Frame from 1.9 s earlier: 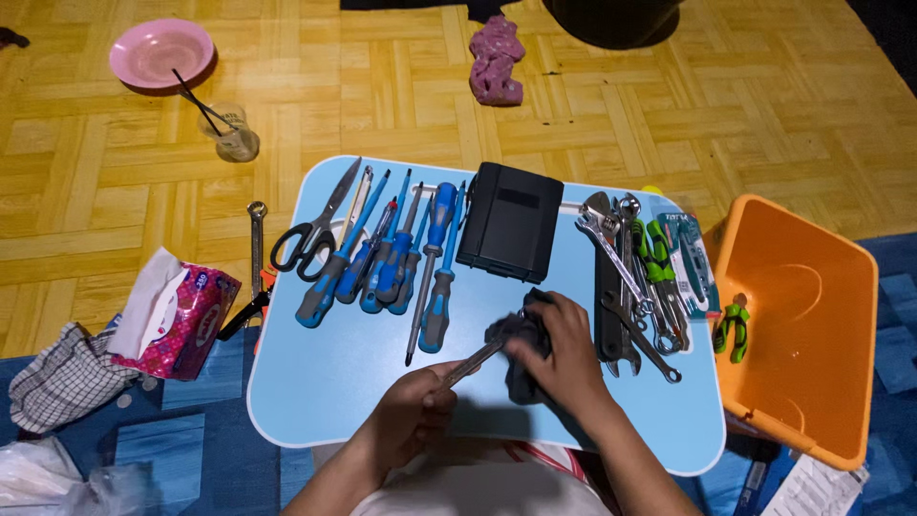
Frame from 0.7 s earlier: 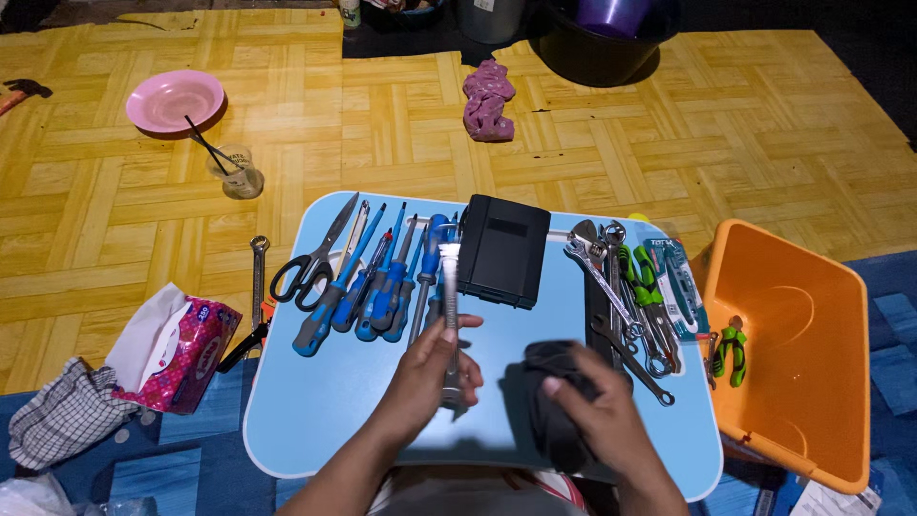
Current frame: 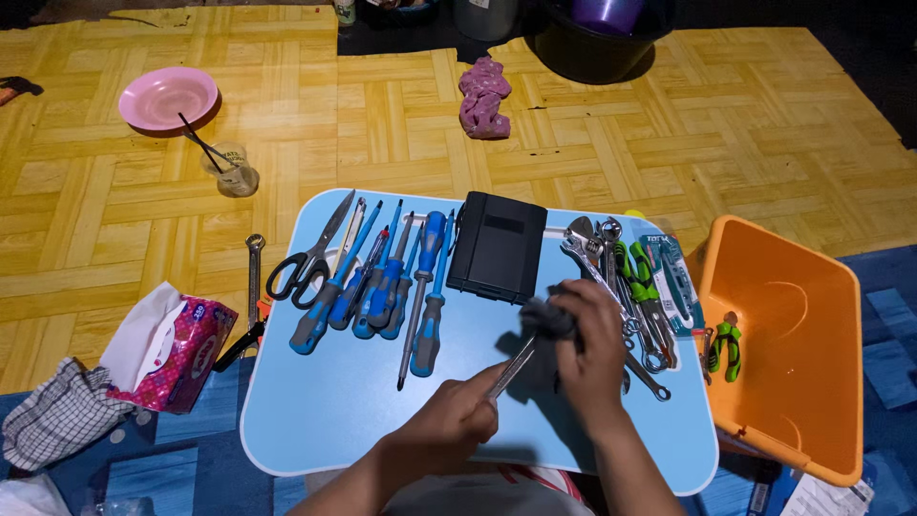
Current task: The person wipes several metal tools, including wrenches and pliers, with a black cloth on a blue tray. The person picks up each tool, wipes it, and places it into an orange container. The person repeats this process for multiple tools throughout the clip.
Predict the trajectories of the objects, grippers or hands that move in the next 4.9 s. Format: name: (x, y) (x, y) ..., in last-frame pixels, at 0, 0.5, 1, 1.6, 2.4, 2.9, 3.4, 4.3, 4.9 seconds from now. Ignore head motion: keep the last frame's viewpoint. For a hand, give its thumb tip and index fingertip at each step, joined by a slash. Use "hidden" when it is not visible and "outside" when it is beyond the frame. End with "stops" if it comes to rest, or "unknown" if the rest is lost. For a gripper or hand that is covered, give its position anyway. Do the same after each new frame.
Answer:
black cloth: (549, 321) (486, 371) (529, 327) (551, 320) (551, 321) (492, 361) (572, 347) (493, 368) (534, 328)
steel combination wrench: (513, 368) (513, 319) (504, 367) (516, 360) (516, 363) (508, 352) (514, 342) (530, 332) (509, 366)
left hand: (485, 409)/(513, 367) (486, 395)/(486, 415) (485, 406)/(508, 352) (486, 413)/(510, 352) (486, 411)/(513, 360) (488, 394)/(489, 404) (480, 371)/(479, 371) (488, 387)/(479, 397) (489, 388)/(499, 371)
right hand: (564, 332)/(557, 302) (513, 386)/(494, 354) (544, 339)/(537, 315) (560, 329)/(554, 300) (562, 333)/(555, 303) (522, 373)/(503, 344) (594, 346)/(592, 315) (523, 377)/(507, 346) (553, 338)/(546, 316)

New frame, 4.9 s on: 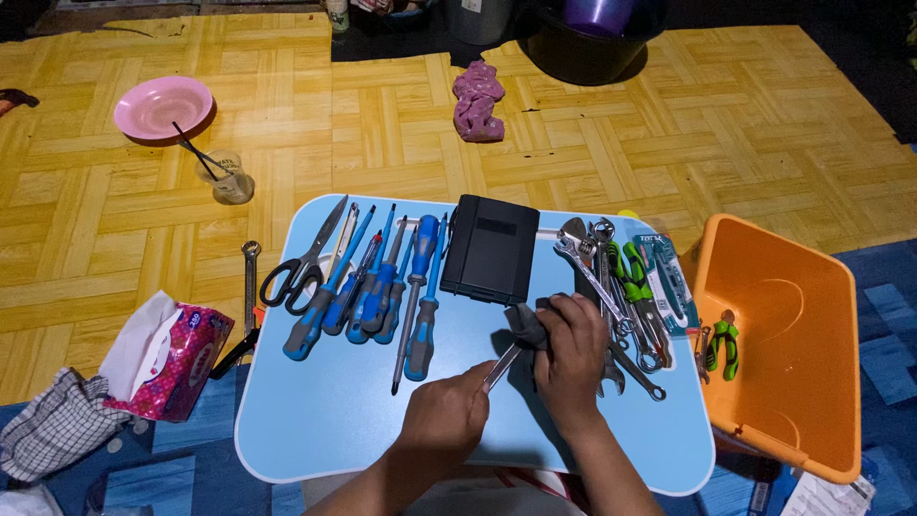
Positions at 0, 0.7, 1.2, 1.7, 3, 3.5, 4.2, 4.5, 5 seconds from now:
black cloth: (527, 327) (536, 326) (515, 347) (504, 372) (559, 341) (527, 333) (513, 339) (526, 351) (536, 343)
steel combination wrench: (503, 365) (509, 366) (503, 373) (535, 334) (520, 375) (504, 370) (776, 331) (708, 371) (690, 366)
left hand: (484, 388)/(493, 371) (486, 393)/(496, 373) (483, 392)/(494, 377) (492, 388)/(490, 391) (481, 413)/(497, 402) (469, 391)/(486, 387) (530, 363)/(541, 348) (534, 381)/(550, 364) (535, 404)/(554, 378)
right hand: (547, 336)/(539, 314) (558, 341)/(551, 313) (540, 362)/(528, 333) (530, 384)/(515, 353) (584, 353)/(578, 324) (548, 370)/(547, 327) (761, 376)/(752, 374) (703, 375)/(707, 383) (703, 348)/(710, 349)

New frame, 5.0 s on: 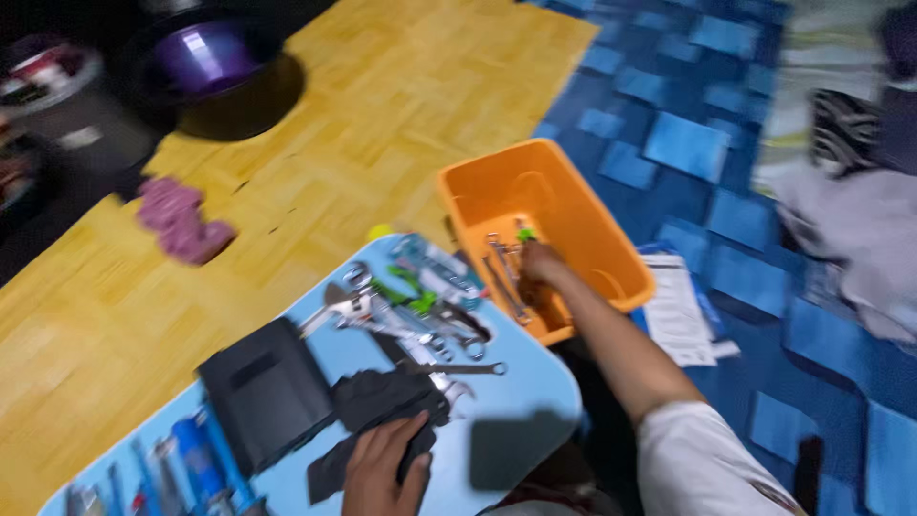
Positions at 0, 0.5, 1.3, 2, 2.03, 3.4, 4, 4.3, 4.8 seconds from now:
black cloth: (378, 409) (371, 411) (358, 469) (341, 474) (342, 473) outside outside (297, 456) (304, 510)
shiny chrome combination wrench: (393, 328) (393, 328) (381, 437) (304, 504) (302, 504) (324, 468) (327, 453) (337, 513) (331, 467)
left hand: (420, 459)/(418, 420) (423, 474)/(418, 423) outside/(261, 493) outside outside outside outside outside outside
right hand: (517, 261)/(524, 256) (437, 320)/(437, 312) (428, 388)/(437, 384) (384, 472)/(344, 418) (385, 467)/(345, 420) (361, 501)/(305, 514) outside (356, 443)/(308, 441) (369, 498)/(317, 499)

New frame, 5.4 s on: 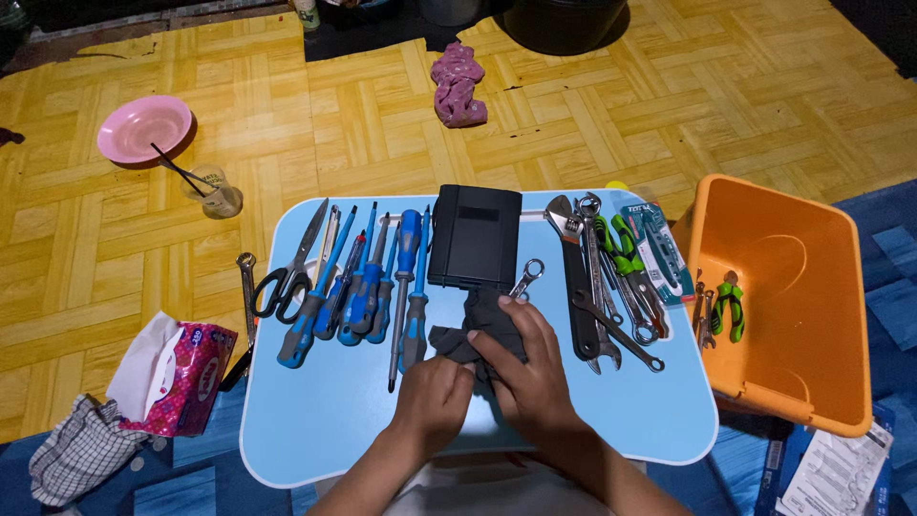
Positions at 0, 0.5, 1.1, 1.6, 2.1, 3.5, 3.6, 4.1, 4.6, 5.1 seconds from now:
black cloth: (481, 330) (569, 277) (537, 280) (490, 321) (488, 327) (498, 331) (492, 336) (528, 308) (497, 402) (529, 326)
shiny chrome combination wrench: (504, 312) (502, 330) (499, 348) (485, 338) (488, 342) (494, 353) (494, 353) (495, 359) (491, 297) (498, 318)
left hand: (472, 364)/(470, 378) (481, 366)/(464, 390) (490, 393)/(472, 407) (471, 374)/(462, 408) (479, 386)/(464, 404) (477, 387)/(469, 414) (478, 387)/(470, 410) (467, 367)/(481, 410) (485, 334)/(497, 333) (481, 339)/(494, 347)
right hand: (500, 362)/(477, 334) (573, 299)/(573, 267) (537, 315)/(528, 283) (507, 358)/(487, 327) (499, 367)/(483, 337) (497, 365)/(486, 336) (490, 364)/(482, 339) (527, 324)/(526, 290) (485, 378)/(475, 375) (526, 347)/(519, 325)

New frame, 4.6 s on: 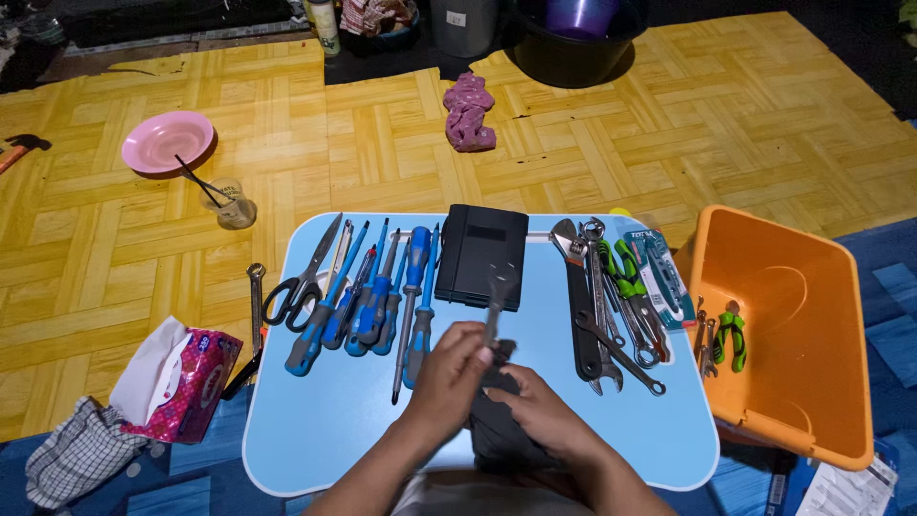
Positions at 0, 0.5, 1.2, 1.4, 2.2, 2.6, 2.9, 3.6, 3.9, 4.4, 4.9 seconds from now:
black cloth: (497, 419) (531, 343) (554, 327) (539, 337) (566, 311) (530, 340) (573, 308) (571, 310) (603, 305) (559, 400) (757, 323)
shiny chrome combination wrench: (494, 312) (502, 334) (512, 365) (513, 363) (518, 355) (519, 355) (520, 355) (522, 355) (530, 354) (539, 300) (771, 266)
left hand: (488, 348)/(499, 348) (484, 353)/(497, 362) (506, 370)/(507, 400) (503, 368)/(504, 398) (504, 373)/(508, 403) (501, 366)/(504, 390) (507, 374)/(509, 403) (506, 374)/(505, 404) (509, 375)/(509, 408) (546, 335)/(564, 335) (576, 338)/(582, 306)
right hand: (486, 393)/(476, 391) (528, 364)/(521, 342) (537, 329)/(536, 326) (529, 342)/(530, 338) (554, 311)/(553, 300) (516, 345)/(517, 348) (561, 308)/(552, 285) (555, 309)/(551, 288) (595, 297)/(584, 272) (564, 391)/(550, 376) (755, 300)/(751, 304)

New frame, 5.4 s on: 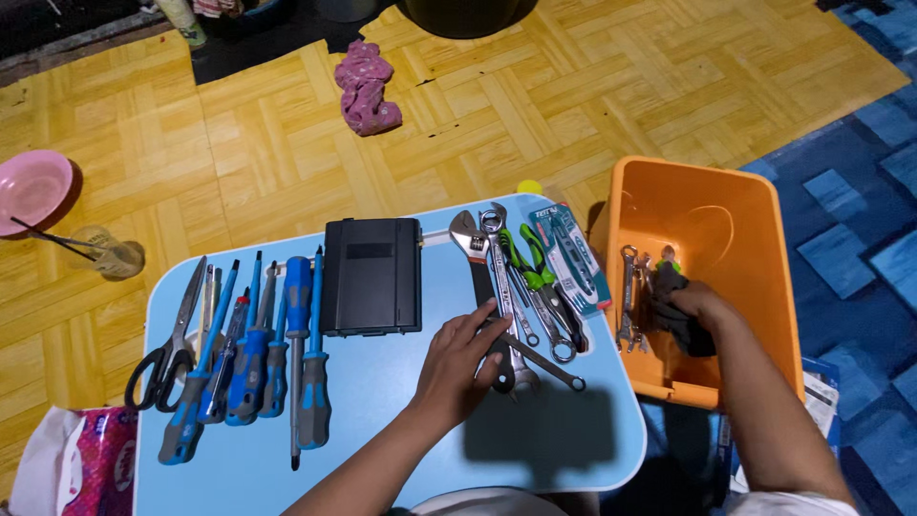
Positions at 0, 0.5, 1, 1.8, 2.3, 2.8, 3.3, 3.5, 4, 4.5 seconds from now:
black cloth: (678, 308) (732, 311) (523, 380) (402, 337) (430, 333) (403, 377) (378, 428) (390, 397) (372, 422) (436, 367)
shiny chrome combination wrench: (665, 280) (658, 298) hidden hidden hidden hidden hidden hidden hidden hidden
slim steel combination wrench: (537, 358) (518, 387) (434, 362) (371, 405) (367, 402) (383, 388) (386, 378) (387, 381) (380, 379) (374, 419)
left hand: (494, 361)/(506, 321) (484, 375)/(487, 381) (413, 403)/(436, 379) (379, 431)/(395, 393) (372, 437)/(394, 398) (380, 430)/(393, 410) (376, 446)/(390, 408) (380, 441)/(391, 408) (381, 434)/(388, 423) (365, 447)/(394, 417)
right hand: (656, 299)/(666, 298) (738, 299)/(739, 280) (519, 395)/(508, 377) (393, 390)/(374, 370) (442, 357)/(408, 324) (431, 393)/(395, 360) (399, 434)/(388, 397) (416, 404)/(405, 374) (400, 444)/(372, 401) (445, 366)/(425, 336)

